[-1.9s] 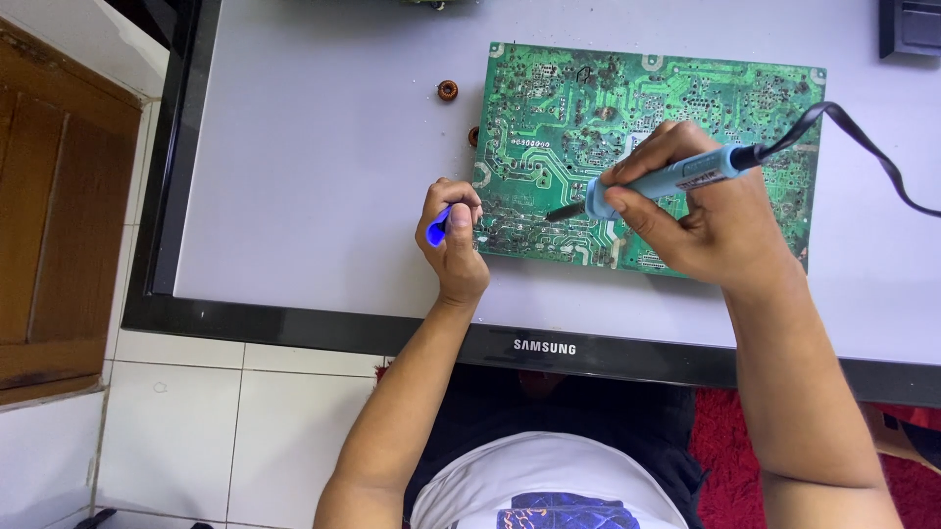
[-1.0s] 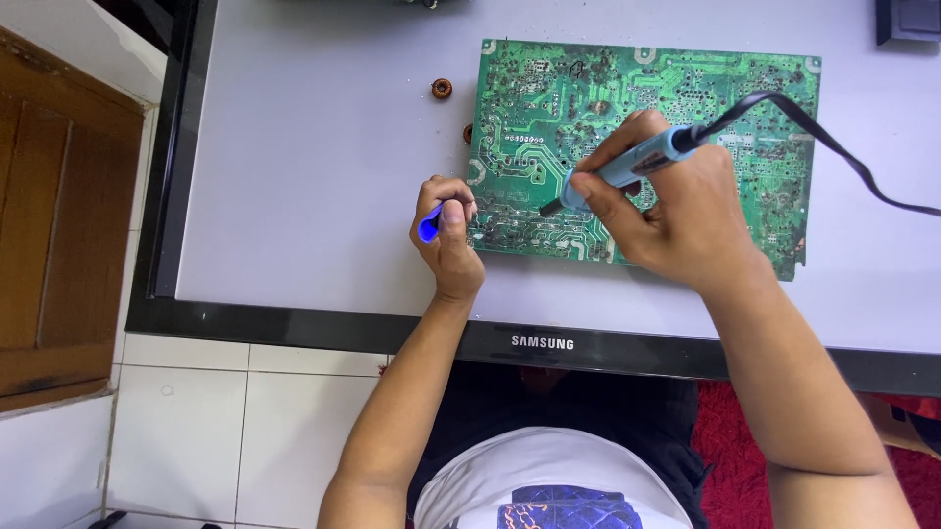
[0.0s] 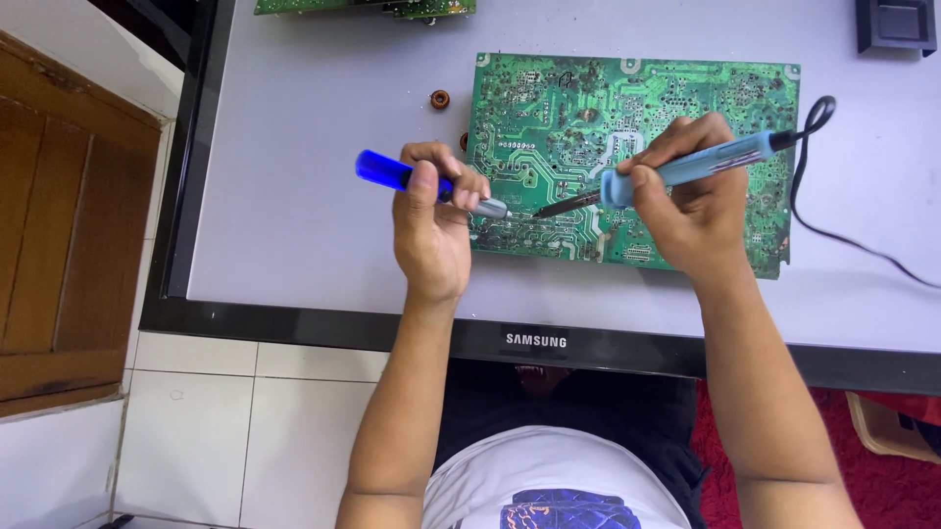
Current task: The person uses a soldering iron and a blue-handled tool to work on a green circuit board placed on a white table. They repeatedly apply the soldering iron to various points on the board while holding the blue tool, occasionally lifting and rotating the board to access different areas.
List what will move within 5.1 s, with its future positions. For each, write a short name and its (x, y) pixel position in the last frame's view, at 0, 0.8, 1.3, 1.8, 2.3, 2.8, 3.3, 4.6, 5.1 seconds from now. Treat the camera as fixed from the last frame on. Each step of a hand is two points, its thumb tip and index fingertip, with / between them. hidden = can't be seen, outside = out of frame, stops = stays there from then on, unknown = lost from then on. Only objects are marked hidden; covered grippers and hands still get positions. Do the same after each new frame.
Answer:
light blue soldering iron: (651, 178) (703, 167) (743, 148) (675, 167) (678, 168) (667, 166) (635, 175) (664, 202) (761, 188)
blue desoldering pump: (440, 187) (481, 185) (503, 173) (398, 174) (415, 180) (428, 156) (429, 187) (444, 171) (397, 164)
left hand: (420, 166)/(451, 171) (480, 167)/(500, 174) (542, 172)/(540, 164) (386, 172)/(419, 174) (395, 161)/(437, 183) (444, 146)/(470, 156) (438, 175)/(462, 186) (479, 142)/(470, 138) (397, 115)/(408, 133)
right hand: (631, 168)/(654, 164) (720, 140)/(737, 142) (765, 120)/(782, 124) (697, 141)/(707, 140) (702, 139)/(714, 140) (684, 138)/(697, 139) (609, 175)/(626, 164) (660, 242)/(660, 221) (822, 175)/(788, 176)

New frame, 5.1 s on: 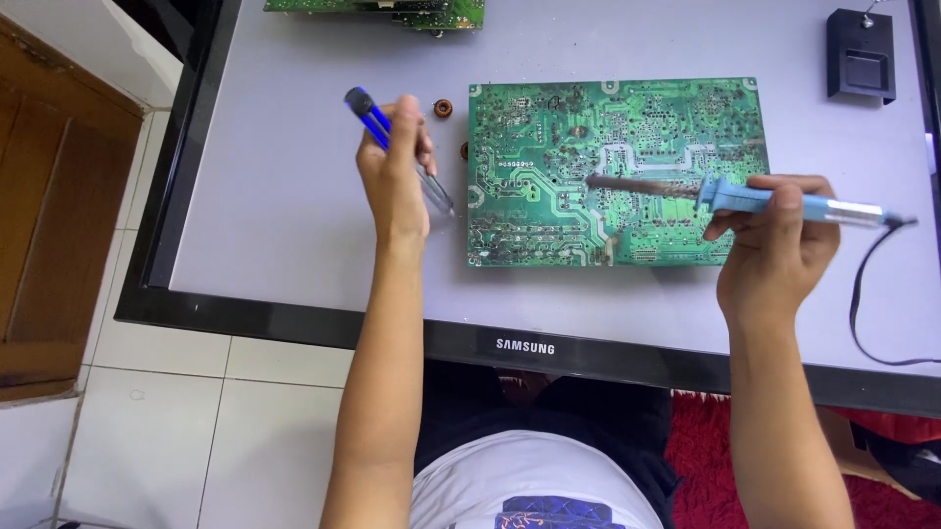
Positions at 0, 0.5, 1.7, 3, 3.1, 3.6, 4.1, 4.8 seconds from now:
light blue soldering iron: (735, 198) (680, 224) (686, 230) (680, 237) (678, 241) (675, 226) (662, 202) (651, 177)
blue desoldering pump: (403, 151) (438, 172) stops
left hand: (408, 104)/(415, 124) (419, 134)/(453, 181) (450, 149)/(472, 140) (442, 151)/(464, 161) stops
right hand: (788, 186)/(759, 190) (716, 203)/(699, 214) (725, 216)/(728, 216) (706, 231)/(722, 224) (699, 239)/(718, 227) (694, 213)/(710, 210) (663, 190)/(681, 177) (652, 145)/(684, 146)

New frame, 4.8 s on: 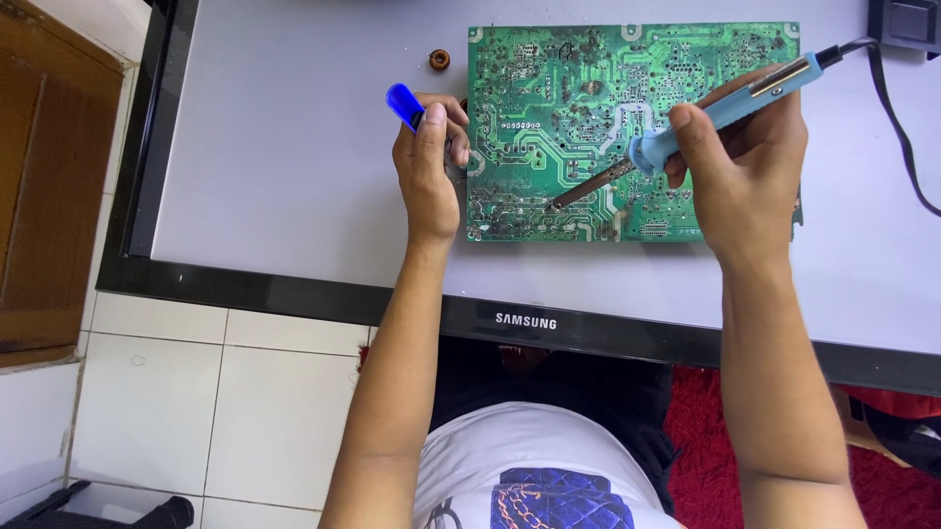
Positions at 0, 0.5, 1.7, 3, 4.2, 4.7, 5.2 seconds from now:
light blue soldering iron: (673, 140) (659, 166) (678, 144) (680, 152) (679, 175) (686, 166) (682, 160)
blue desoldering pump: (426, 129) (413, 124) (422, 140) (425, 141) (405, 136) (465, 154) (467, 156)
left hand: (434, 111)/(460, 125) (414, 101)/(439, 108) (431, 122)/(450, 118) (431, 123)/(453, 114) (399, 110)/(420, 105) (465, 129)/(489, 128) (462, 129)/(492, 123)
right hand: (677, 102)/(713, 102) (649, 165)/(665, 142) (706, 122)/(717, 119) (687, 138)/(708, 122) (706, 177)/(707, 163) (702, 151)/(717, 148) (700, 134)/(712, 138)

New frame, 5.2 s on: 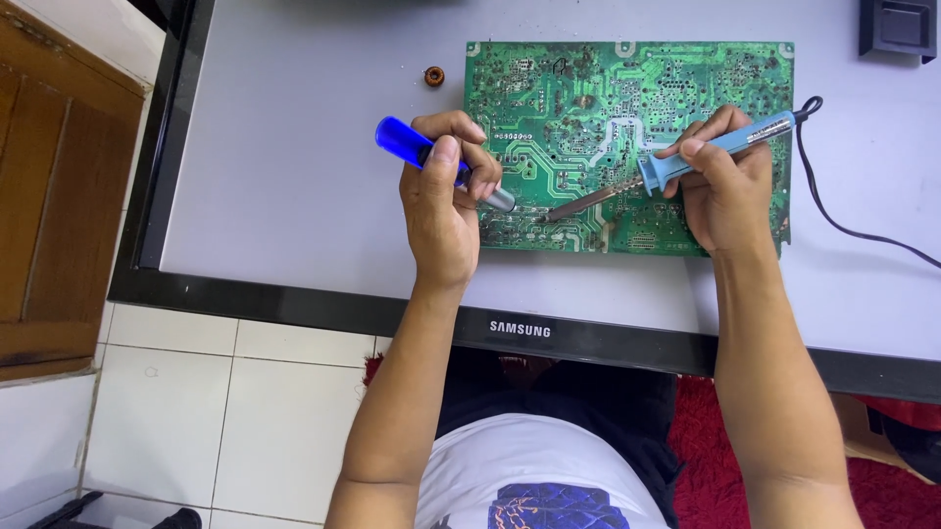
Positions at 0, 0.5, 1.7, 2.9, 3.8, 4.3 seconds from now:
light blue soldering iron: (670, 169) (665, 167) (638, 123) (673, 151) (671, 179) (667, 174)
blue desoldering pump: (450, 168) (448, 157) (467, 175) (487, 171) (386, 160) (415, 144)
left hand: (443, 142)/(474, 136) (459, 137)/(480, 121) (479, 155)/(500, 145) (499, 152)/(522, 141) (339, 151)/(416, 150) (419, 129)/(459, 131)
right hand: (687, 143)/(700, 146) (675, 140)/(701, 140) (652, 85)/(675, 98) (699, 107)/(710, 128) (700, 155)/(707, 157) (689, 155)/(709, 149)

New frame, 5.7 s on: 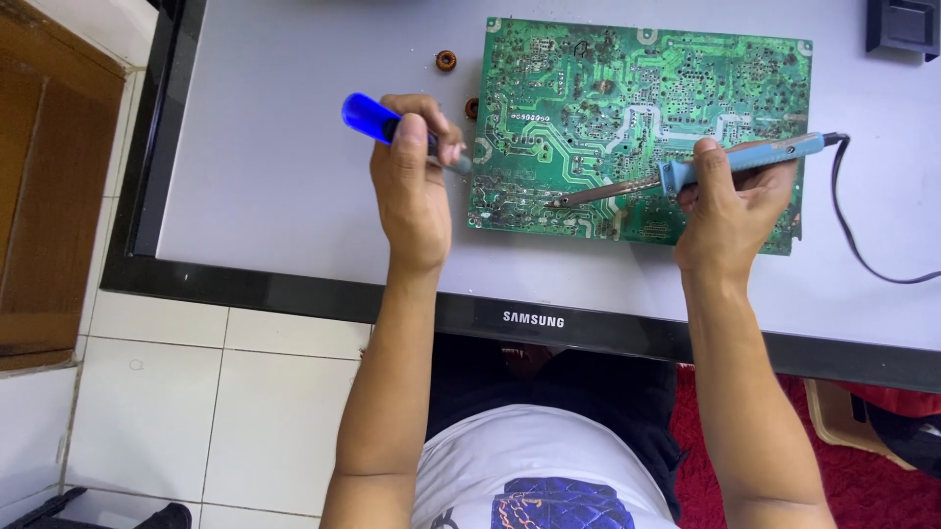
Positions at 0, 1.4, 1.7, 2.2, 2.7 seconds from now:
light blue soldering iron: (688, 173) (721, 168) (700, 171) (699, 170) (697, 139)
blue desoldering pump: (413, 137) (521, 134) (412, 142) (433, 139) (436, 141)
left hand: (414, 125)/(439, 131) (568, 141)/(568, 132) (410, 128)/(444, 136) (413, 128)/(458, 157) (416, 115)/(457, 161)
right hand: (710, 137)/(732, 159) (755, 138)/(768, 148) (733, 141)/(743, 151) (734, 138)/(746, 148) (691, 124)/(732, 103)

